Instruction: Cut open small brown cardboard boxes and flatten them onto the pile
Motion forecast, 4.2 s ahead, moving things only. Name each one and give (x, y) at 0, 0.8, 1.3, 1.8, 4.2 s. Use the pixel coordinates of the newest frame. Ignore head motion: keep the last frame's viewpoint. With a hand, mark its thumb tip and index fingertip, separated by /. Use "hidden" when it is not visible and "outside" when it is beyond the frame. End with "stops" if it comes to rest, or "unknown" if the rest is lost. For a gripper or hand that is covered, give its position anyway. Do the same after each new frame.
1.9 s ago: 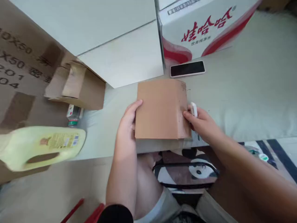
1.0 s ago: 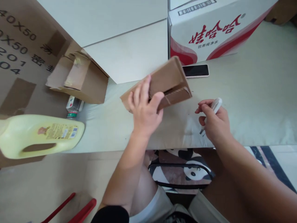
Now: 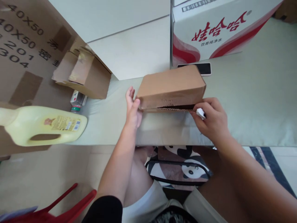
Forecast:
small brown cardboard box: (171, 89) (178, 83) (180, 87) (184, 86) hidden
white utility knife: (200, 113) (207, 103) (218, 107) (208, 125) (196, 124)
left hand: (139, 102)/(131, 89) (153, 101)/(148, 97) (156, 100)/(150, 99) (163, 103)/(154, 103) unknown
right hand: (193, 112)/(193, 112) (192, 104)/(197, 106) (201, 104)/(206, 107) (219, 121)/(197, 120) (186, 120)/(184, 120)

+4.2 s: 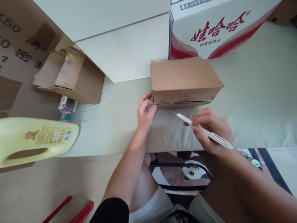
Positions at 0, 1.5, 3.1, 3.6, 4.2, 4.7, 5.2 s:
small brown cardboard box: hidden (186, 83) (177, 85) (169, 89) (193, 84) (193, 85) (179, 88)
white utility knife: (207, 133) (204, 127) (221, 120) (221, 118) (192, 125) (194, 124) hidden
right hand: (193, 127)/(192, 128) (192, 122)/(190, 124) (207, 110)/(209, 110) (227, 101)/(213, 114) (187, 125)/(179, 123) (189, 123)/(182, 122) unknown

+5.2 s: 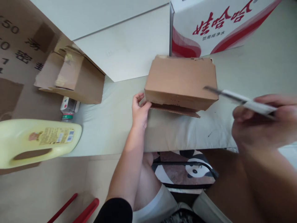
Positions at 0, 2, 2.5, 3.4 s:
small brown cardboard box: (181, 85) (186, 85) (160, 99) outside
left hand: (152, 101)/(142, 97) (164, 108)/(145, 89) (129, 95)/(136, 92) (134, 100)/(138, 100)

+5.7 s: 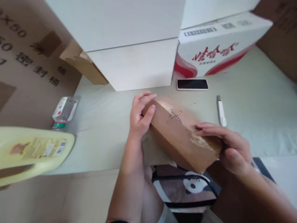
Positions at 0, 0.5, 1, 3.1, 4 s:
white utility knife: (221, 111) (221, 111) (221, 111) (202, 109) (209, 115)
small brown cardboard box: (181, 133) (168, 122) (180, 112) (167, 132) (156, 133)
right hand: (222, 148)/(206, 130) (218, 128)/(196, 119) (220, 128)/(210, 115) (207, 120)/(198, 114) (211, 123)/(203, 114)

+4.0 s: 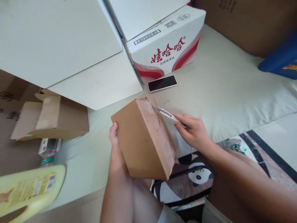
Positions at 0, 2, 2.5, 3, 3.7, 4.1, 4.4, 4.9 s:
white utility knife: (170, 116) (168, 126) (169, 125) (168, 125) (180, 119) stops
small brown cardboard box: (144, 139) hidden hidden hidden (137, 129) (143, 123) (141, 119) (142, 120)
right hand: (176, 122)/(168, 115) (176, 128)/(166, 125) (176, 127)/(167, 124) (179, 128)/(168, 126) (168, 142)/(160, 128) (169, 137)/(163, 116) (167, 132)/(162, 115) (171, 127)/(165, 111)

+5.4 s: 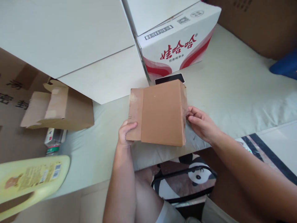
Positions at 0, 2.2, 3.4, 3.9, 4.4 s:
small brown cardboard box: (159, 114) (145, 116) (220, 107) outside hidden
left hand: (137, 122)/(138, 120) (111, 117)/(121, 114) (112, 120)/(117, 117) (112, 117)/(117, 120) (82, 136)/(84, 144)
right hand: (186, 118)/(181, 114) (188, 111)/(188, 110) (242, 132)/(244, 146) (244, 58)/(250, 56) (81, 130)/(74, 124)

